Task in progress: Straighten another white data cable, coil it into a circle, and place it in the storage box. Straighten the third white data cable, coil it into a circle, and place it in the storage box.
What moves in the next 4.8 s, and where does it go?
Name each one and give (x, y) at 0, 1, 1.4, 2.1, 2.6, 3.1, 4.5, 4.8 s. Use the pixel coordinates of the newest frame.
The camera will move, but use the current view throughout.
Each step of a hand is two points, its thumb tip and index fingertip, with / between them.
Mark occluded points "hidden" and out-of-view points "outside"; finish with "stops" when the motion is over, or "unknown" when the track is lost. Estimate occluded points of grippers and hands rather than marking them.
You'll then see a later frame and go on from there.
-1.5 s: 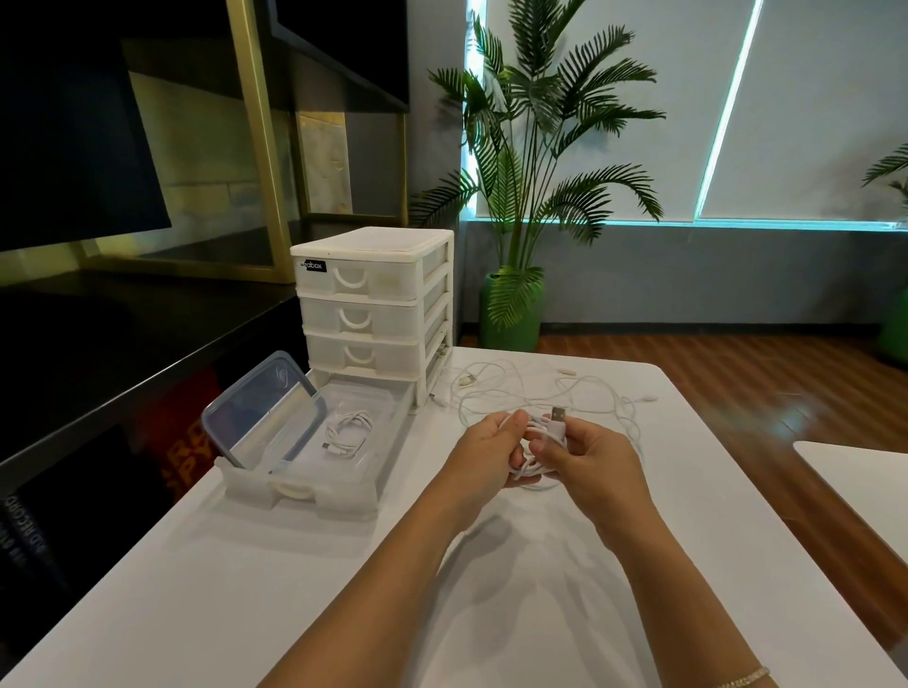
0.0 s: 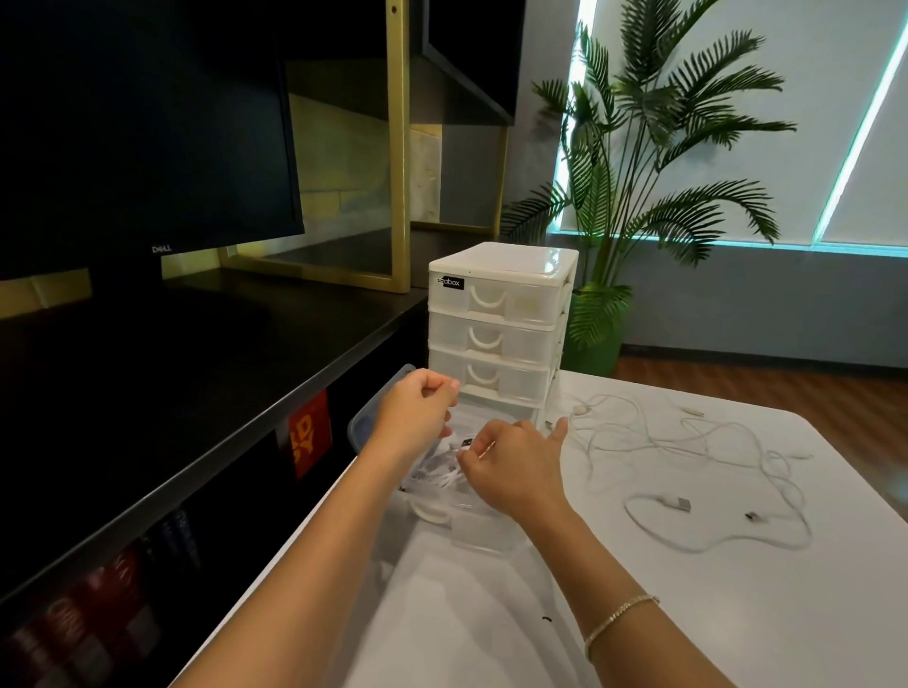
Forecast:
white data cable: (738, 536) (738, 536) (792, 551) (701, 463) (682, 490) (680, 522) (746, 520) (698, 467)
left hand: (451, 378)/(454, 382) (548, 394)/(552, 404) (676, 453)/(676, 457) (661, 429)/(690, 476) (640, 431)/(663, 443) (653, 442)/(652, 433) (710, 447)/(769, 483) (647, 412)/(707, 421)
right hand: (461, 436)/(470, 451) (600, 476)/(608, 462) (678, 534)/(664, 533) (704, 456)/(691, 469) (669, 489)/(658, 473) (669, 504)/(669, 513) (740, 455)/(720, 452) (713, 465)/(703, 448)

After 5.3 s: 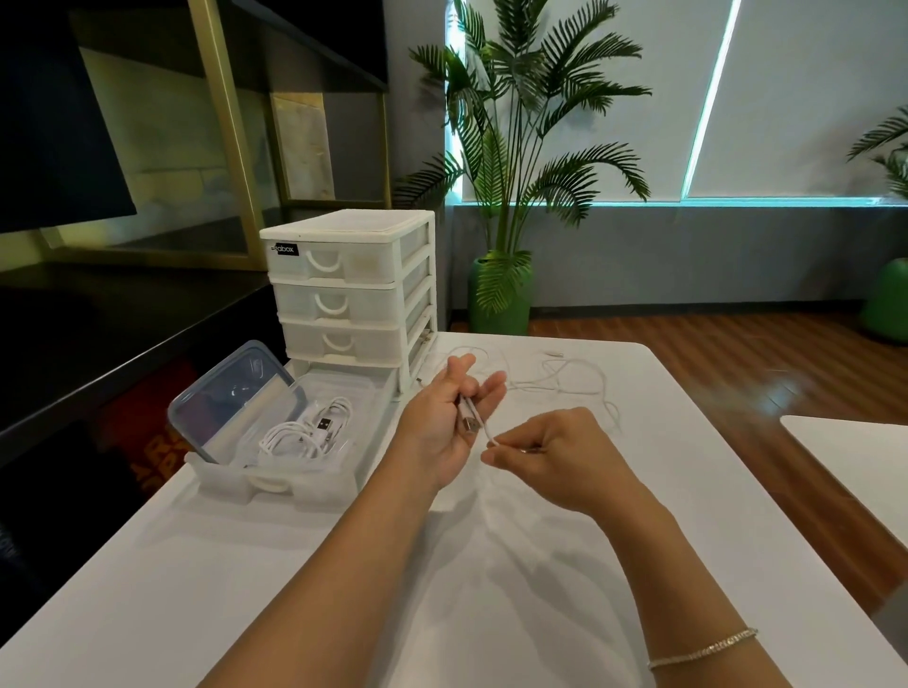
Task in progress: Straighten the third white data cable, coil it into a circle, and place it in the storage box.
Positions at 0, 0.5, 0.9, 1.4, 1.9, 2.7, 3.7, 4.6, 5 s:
white data cable: (482, 427) (513, 429) (521, 446) (546, 445) (563, 435) (554, 429) (523, 413) (560, 418) (560, 441)
left hand: (461, 355)/(481, 354) (514, 397)/(518, 443) (509, 410)/(496, 436) (542, 415)/(563, 433) (556, 432)/(569, 366) (549, 389)/(544, 392) (511, 353)/(513, 403) (526, 375)/(552, 409) (564, 425)/(566, 438)
right hand: (481, 447)/(481, 447) (504, 428)/(501, 430) (505, 393)/(512, 406) (552, 368)/(554, 380) (574, 382)/(564, 385) (560, 384)/(549, 398) (552, 365)/(539, 406) (594, 381)/(573, 395) (567, 387)/(558, 404)

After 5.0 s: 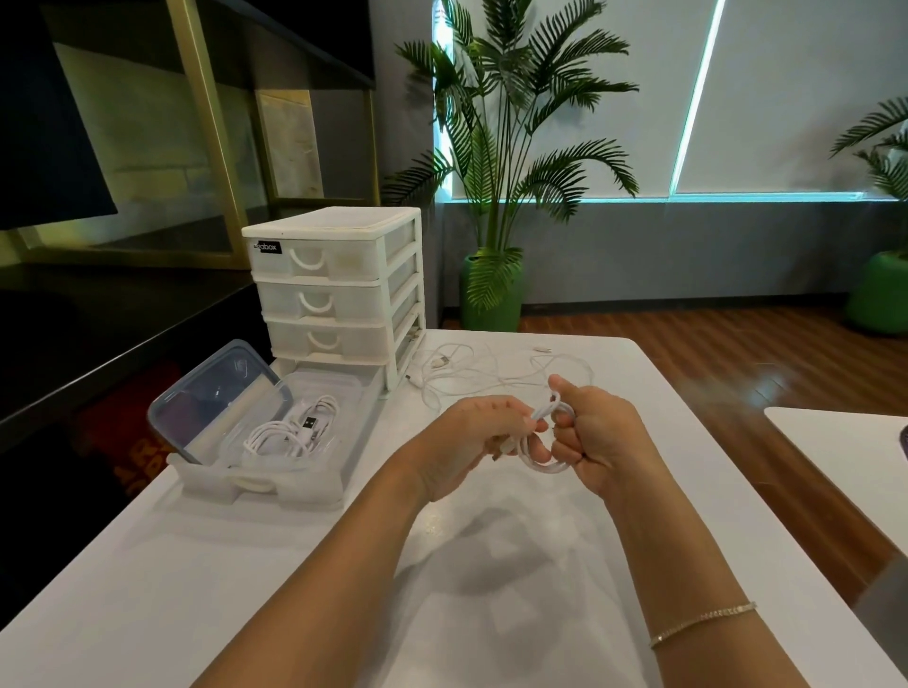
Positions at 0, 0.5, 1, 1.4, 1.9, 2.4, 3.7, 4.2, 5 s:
white data cable: (543, 436) (538, 434) (514, 422) (498, 423) (503, 417) (499, 414) (505, 415) (496, 415) (514, 407)
left hand: (547, 420)/(549, 432) (532, 398)/(556, 392) (493, 384)/(512, 394) (491, 394)/(506, 397) (494, 378)/(505, 374) (492, 376)/(501, 376) (490, 372)/(503, 371) (479, 368)/(495, 375) (510, 404)/(517, 391)
right hand: (551, 381)/(542, 398) (547, 388)/(533, 400) (508, 406)/(544, 362) (504, 392)/(517, 391) (520, 392)/(510, 417) (518, 399)/(502, 411) (486, 420)/(497, 388) (493, 434)/(505, 412) (509, 424)/(520, 402)

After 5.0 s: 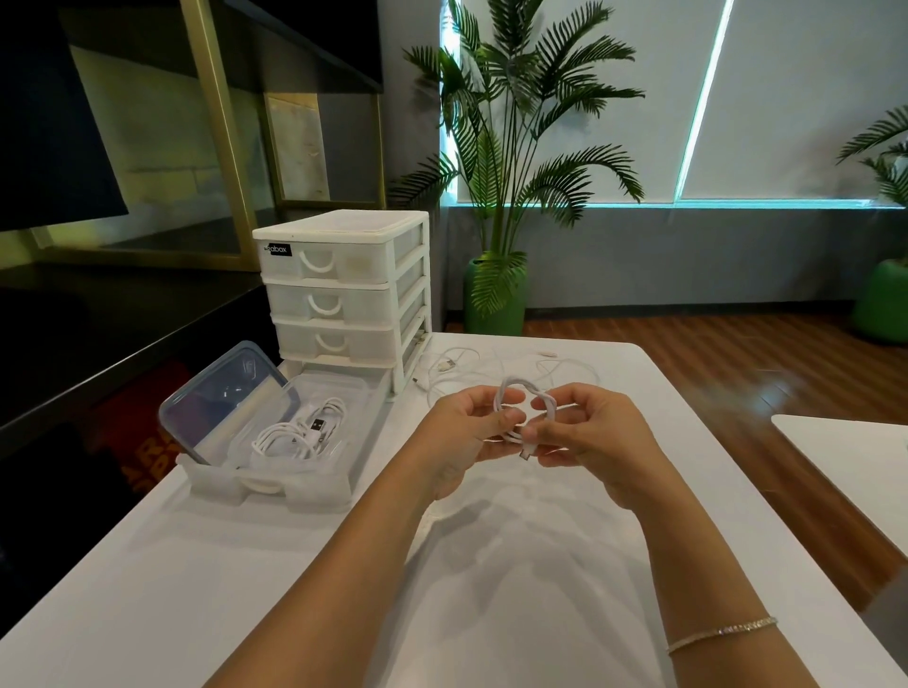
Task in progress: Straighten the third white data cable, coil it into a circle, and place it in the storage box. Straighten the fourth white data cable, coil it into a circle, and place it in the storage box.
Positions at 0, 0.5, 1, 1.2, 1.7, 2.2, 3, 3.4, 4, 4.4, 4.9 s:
white data cable: (524, 411) (506, 395) (343, 375) (315, 382) (312, 394) (313, 411) stops
white data cable: (542, 390) (542, 390) (542, 390) (542, 390) (542, 390) (542, 390) (483, 372) (518, 406) (520, 380) (520, 383) (503, 448)
left hand: (518, 409)/(526, 396) (491, 381)/(495, 381) (302, 332)/(306, 327) (278, 332)/(284, 324) (295, 335)/(303, 330) (416, 346)/(417, 341) (475, 306)/(481, 323) (510, 350)/(512, 378) (441, 338)/(468, 349) (424, 343)/(454, 340) (448, 364)/(470, 364)
right hand: (517, 429)/(528, 407) (512, 400)/(524, 383) (355, 378)/(370, 357) (332, 375)/(340, 353) (318, 371)/(324, 376) (463, 412)/(459, 415) (542, 386)/(543, 367) (501, 384)/(501, 353) (517, 364)/(514, 356) (517, 371)/(514, 366) (455, 440)/(460, 436)

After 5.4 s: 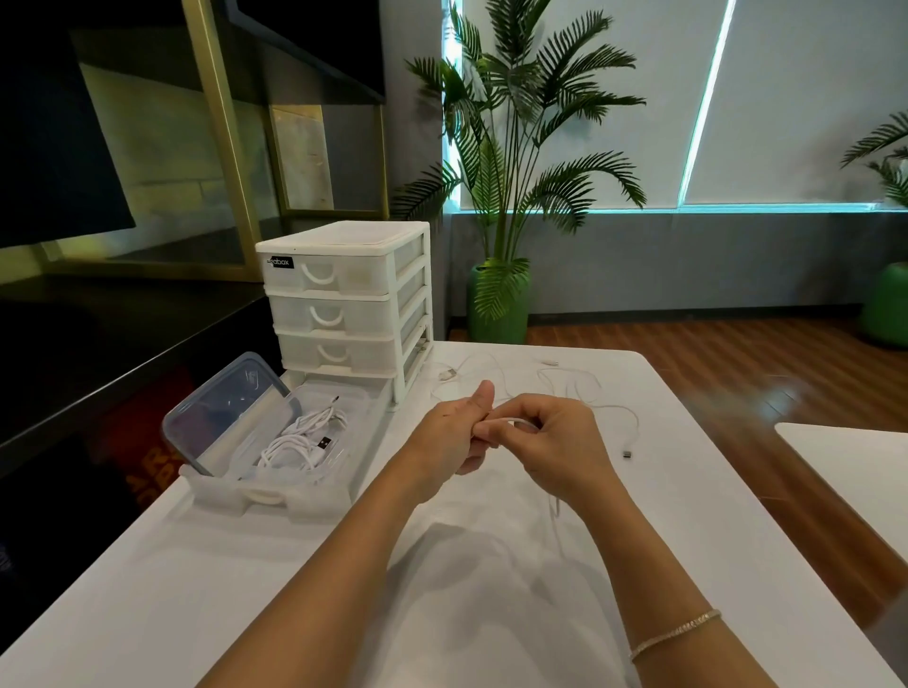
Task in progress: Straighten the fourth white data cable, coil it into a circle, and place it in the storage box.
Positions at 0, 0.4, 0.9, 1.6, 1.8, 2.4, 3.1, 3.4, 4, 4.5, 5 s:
white data cable: (525, 428) (506, 427) (509, 432) (516, 429) (519, 429) (508, 424) (494, 401) (476, 428) (502, 427) stops
left hand: (491, 377)/(488, 437) (477, 396)/(482, 426) (492, 391)/(519, 409) (506, 410)/(537, 404) (504, 415)/(536, 409) (483, 384)/(519, 403) (458, 364)/(496, 362) (451, 365)/(475, 366) (491, 388)/(514, 408) (487, 412)/(513, 446) (481, 391)/(487, 415)
right hand: (475, 421)/(477, 423) (492, 388)/(481, 400) (520, 381)/(504, 390) (524, 383)/(506, 389) (525, 381)/(508, 385) (515, 387)/(496, 386) (502, 392)/(489, 387) (472, 426)/(472, 444) (478, 417)/(486, 431) (501, 393)/(502, 398) (500, 391)/(477, 388)

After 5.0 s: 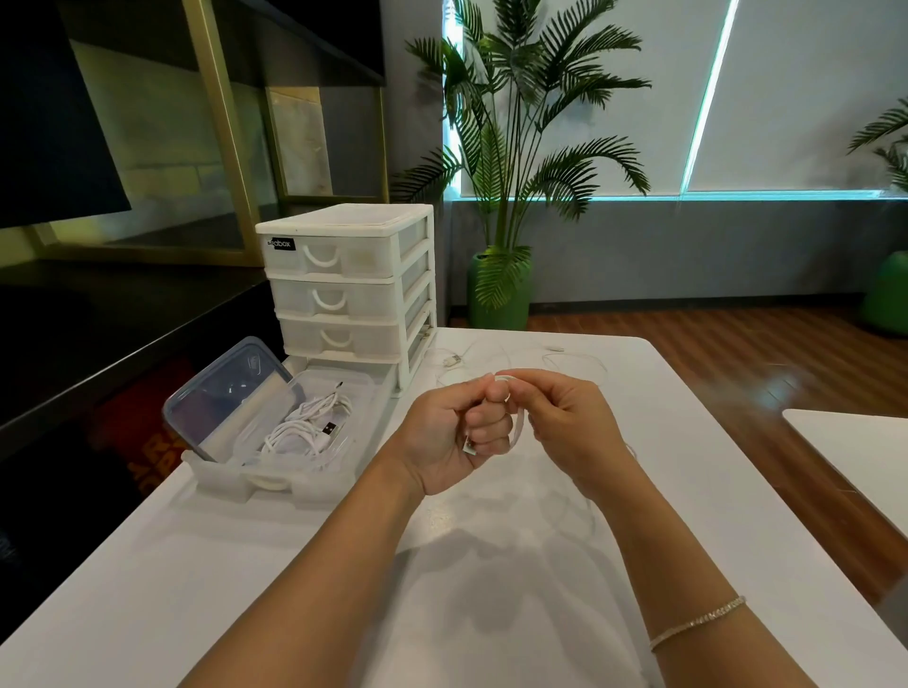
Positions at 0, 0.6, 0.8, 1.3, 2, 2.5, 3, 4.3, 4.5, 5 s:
white data cable: (511, 413) (519, 411) (514, 400) (464, 413) (497, 408) (502, 404) (474, 394) (520, 429) (538, 422) (542, 423)
left hand: (490, 375)/(498, 398) (492, 363)/(513, 396) (479, 356)/(507, 368) (439, 352)/(469, 356) (492, 401)/(518, 435) (477, 368)/(483, 393) (446, 356)/(456, 373) (514, 417)/(530, 429) (534, 395)/(555, 414) (534, 399)/(536, 400)
right hand: (510, 375)/(487, 371) (522, 366)/(505, 375) (517, 362)/(498, 362) (470, 424)/(472, 422) (511, 384)/(514, 387) (517, 374)/(505, 368) (493, 405)/(488, 384) (524, 370)/(523, 380) (538, 357)/(534, 370) (548, 361)/(540, 379)

